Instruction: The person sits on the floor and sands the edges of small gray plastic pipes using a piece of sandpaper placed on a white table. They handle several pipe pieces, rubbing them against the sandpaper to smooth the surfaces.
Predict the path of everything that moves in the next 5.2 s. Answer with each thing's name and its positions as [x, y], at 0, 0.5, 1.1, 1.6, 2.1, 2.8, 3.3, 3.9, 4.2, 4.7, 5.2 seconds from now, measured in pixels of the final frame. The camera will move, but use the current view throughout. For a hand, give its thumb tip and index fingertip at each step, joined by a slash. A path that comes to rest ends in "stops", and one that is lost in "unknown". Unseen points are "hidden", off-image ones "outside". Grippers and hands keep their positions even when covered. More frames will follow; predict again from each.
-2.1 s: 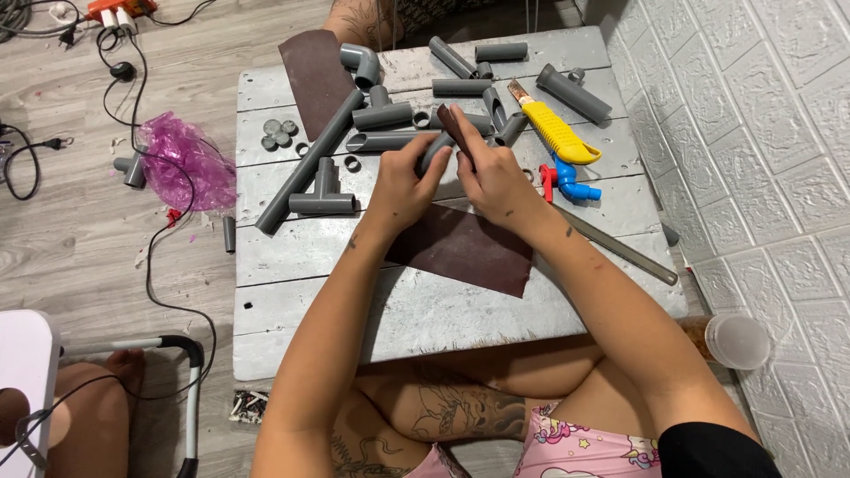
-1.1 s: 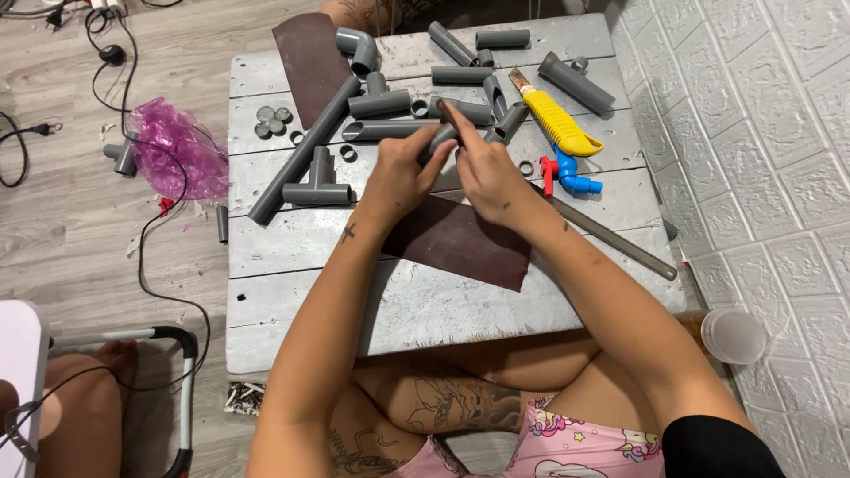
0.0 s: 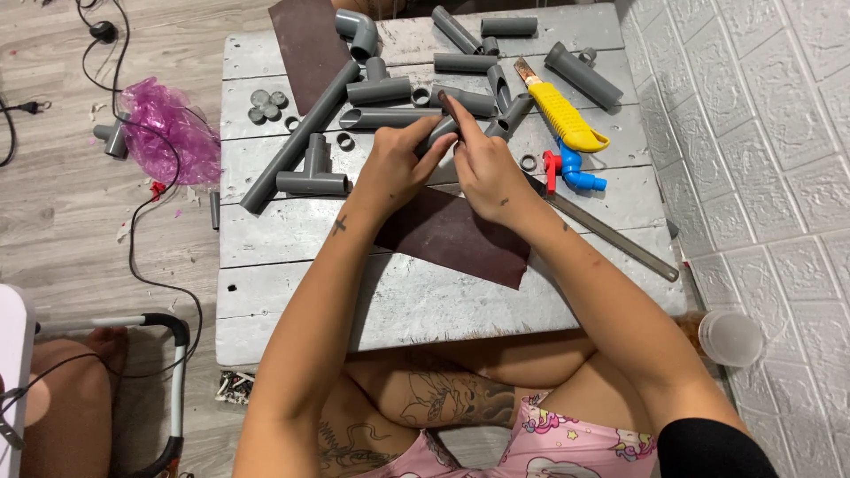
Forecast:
short gray plastic pipe: [436, 134] [420, 127] [423, 137] [414, 130] stops
small folded brown sandpaper: [449, 113] [469, 104] [447, 124] [443, 120] [459, 109] [444, 121] [463, 97] [441, 126] [441, 119] stops
left hand: [450, 133]/[446, 123] [437, 130]/[433, 119] [440, 133]/[439, 129] [444, 129]/[436, 154] [436, 129]/[433, 122] [428, 125]/[434, 122] [429, 124]/[435, 121] [434, 128]/[432, 121] [433, 127]/[431, 118] [435, 125]/[435, 116] [430, 119]/[430, 111]
right hand: [463, 151]/[443, 96] [474, 146]/[467, 85] [456, 157]/[444, 97] [456, 154]/[442, 95] [466, 148]/[463, 83] [454, 160]/[440, 99] [467, 135]/[459, 71] [451, 158]/[439, 95] stops

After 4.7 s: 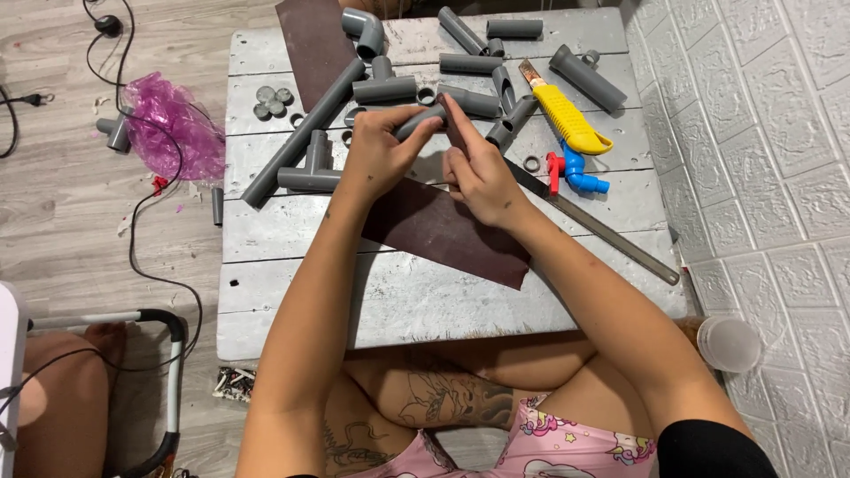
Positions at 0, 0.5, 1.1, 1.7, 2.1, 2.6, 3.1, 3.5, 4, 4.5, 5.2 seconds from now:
short gray plastic pipe: [418, 123] [416, 123] [419, 122] [424, 125] [433, 135] [432, 131] [425, 123] [438, 134] [436, 129] [432, 161] [439, 176]
small folded brown sandpaper: [449, 119] [448, 118] [450, 121] [455, 126] [453, 121] [465, 113] [455, 117] [454, 113] [454, 111] [486, 87] [470, 89]
left hand: [437, 123]/[438, 114] [433, 117]/[433, 109] [441, 123]/[438, 113] [442, 130]/[442, 115] [448, 135]/[445, 123] [446, 132]/[437, 121] [443, 127]/[440, 113] [453, 131]/[453, 124] [452, 129]/[452, 120] [450, 170]/[465, 161] [425, 181]/[457, 170]
right hand: [459, 146]/[446, 86] [455, 152]/[444, 90] [456, 155]/[446, 92] [460, 154]/[448, 96] [462, 152]/[444, 95] [468, 138]/[453, 90] [461, 144]/[447, 101] [465, 146]/[445, 101] [466, 146]/[447, 99] [485, 117]/[491, 73] [478, 112]/[469, 58]

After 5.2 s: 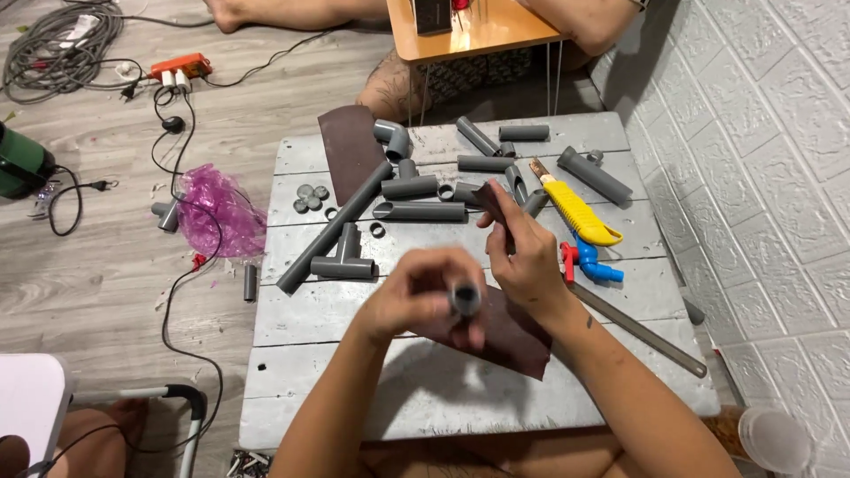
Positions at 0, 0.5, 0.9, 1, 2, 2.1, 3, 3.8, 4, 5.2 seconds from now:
short gray plastic pipe: [464, 297] [450, 235] [448, 235] [447, 237] [444, 234] [441, 231] [443, 224] [450, 218] [450, 217] [441, 220]
small folded brown sandpaper: [490, 204] [487, 226] [477, 216] [476, 217] [471, 212] [466, 209] [469, 217] [473, 212] [471, 210] [464, 212]
left hand: [450, 305]/[481, 289] [449, 219]/[472, 214] [442, 216]/[463, 216] [443, 216]/[465, 219] [444, 217]/[460, 221] [441, 215]/[454, 218] [451, 225]/[455, 210] [460, 221]/[462, 206] [462, 222]/[464, 208] [450, 217]/[455, 205]
right hand: [498, 224]/[488, 179] [480, 238]/[463, 205] [487, 232]/[469, 195] [484, 231]/[466, 196] [488, 232]/[470, 194] [484, 230]/[469, 194] [477, 239]/[465, 196] [477, 241]/[473, 192] [479, 237]/[472, 190] [473, 237]/[464, 192]

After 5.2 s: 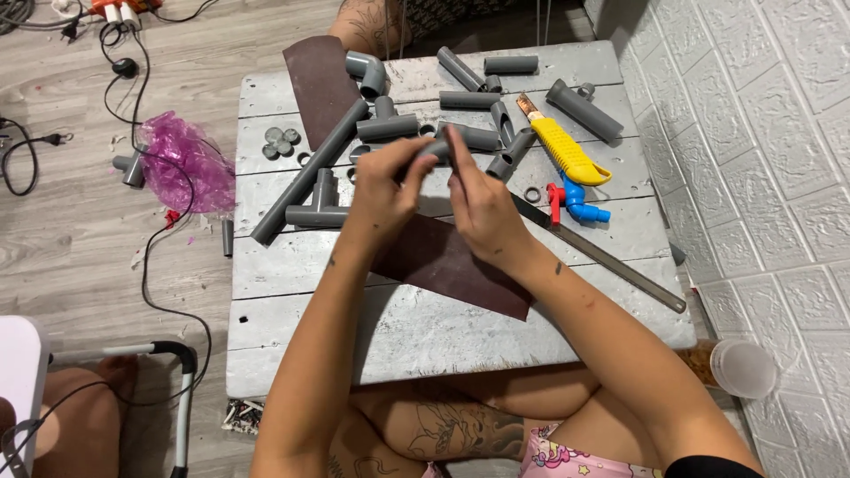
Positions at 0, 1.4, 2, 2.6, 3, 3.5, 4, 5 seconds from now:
small folded brown sandpaper: [450, 150] [444, 142] [449, 150] [450, 145] [444, 144] [448, 146] [473, 132] [446, 148]
right hand: [460, 177]/[450, 128] [460, 178]/[445, 127] [466, 180]/[449, 128] [472, 170]/[453, 120] [470, 171]/[447, 123] [470, 179]/[448, 130] [491, 156]/[474, 108] [469, 178]/[446, 121]

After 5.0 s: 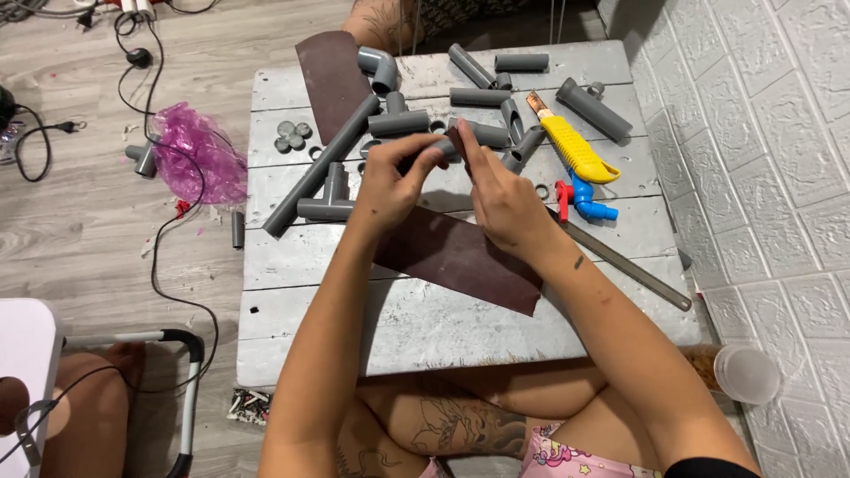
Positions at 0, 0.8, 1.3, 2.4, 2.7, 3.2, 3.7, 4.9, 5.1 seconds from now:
short gray plastic pipe: [428, 155] [438, 159] [435, 157] [441, 158] [441, 159] [440, 157] [435, 155] [520, 297] [500, 307]
small folded brown sandpaper: [457, 142] [460, 137] [464, 143] [469, 145] [468, 143] [467, 143] [523, 125] [529, 140] [529, 140]
rectangular brown sandpaper sheet: [458, 260] [458, 260] [458, 260] [458, 260] [458, 260] [458, 260] [458, 260] [431, 303] [431, 308]
left hand: [447, 154]/[457, 145] [447, 152]/[456, 143] [445, 150]/[456, 142] [457, 158]/[456, 138] [460, 159]/[459, 140] [457, 157]/[456, 139] [453, 158]/[454, 136] [447, 317]/[427, 291] [452, 327]/[431, 297]
right hand: [479, 172]/[459, 115] [476, 170]/[471, 107] [478, 174]/[467, 116] [483, 175]/[468, 122] [480, 172]/[466, 117] [477, 174]/[464, 118] [506, 152]/[501, 117] [510, 315]/[519, 272] [499, 311]/[482, 285]

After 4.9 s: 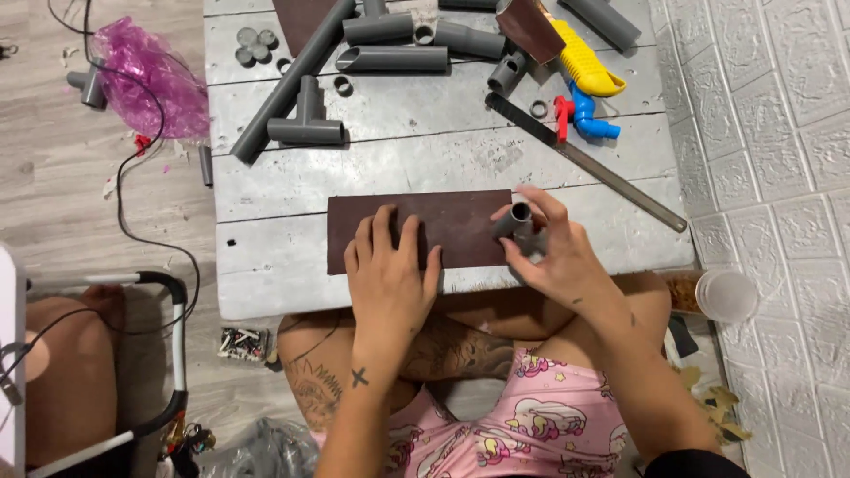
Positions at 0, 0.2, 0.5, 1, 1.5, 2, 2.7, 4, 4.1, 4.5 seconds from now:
short gray plastic pipe: [513, 222] [492, 233] [483, 240] hidden hidden hidden hidden [464, 241] [463, 244] [470, 206]
rectangular brown sandpaper sheet: [420, 232] [419, 238] [409, 238] [405, 240] [404, 239] [405, 237] [409, 247] [406, 239] [406, 233] [401, 226]
left hand: [436, 247]/[415, 220] [442, 257]/[419, 227] [460, 257]/[422, 213] [455, 255]/[424, 212] [455, 257]/[424, 211] [456, 256]/[426, 210] [464, 272]/[437, 226] [451, 259]/[420, 212] [450, 253]/[420, 208] [448, 245]/[416, 200]
right hand: [502, 243]/[512, 194] [491, 238]/[473, 210] [473, 230]/[459, 228] [461, 187]/[471, 248] [464, 180]/[473, 242] [466, 189]/[473, 249] [453, 200]/[460, 248] [464, 247]/[448, 217] [460, 249]/[444, 221] [467, 215]/[450, 181]

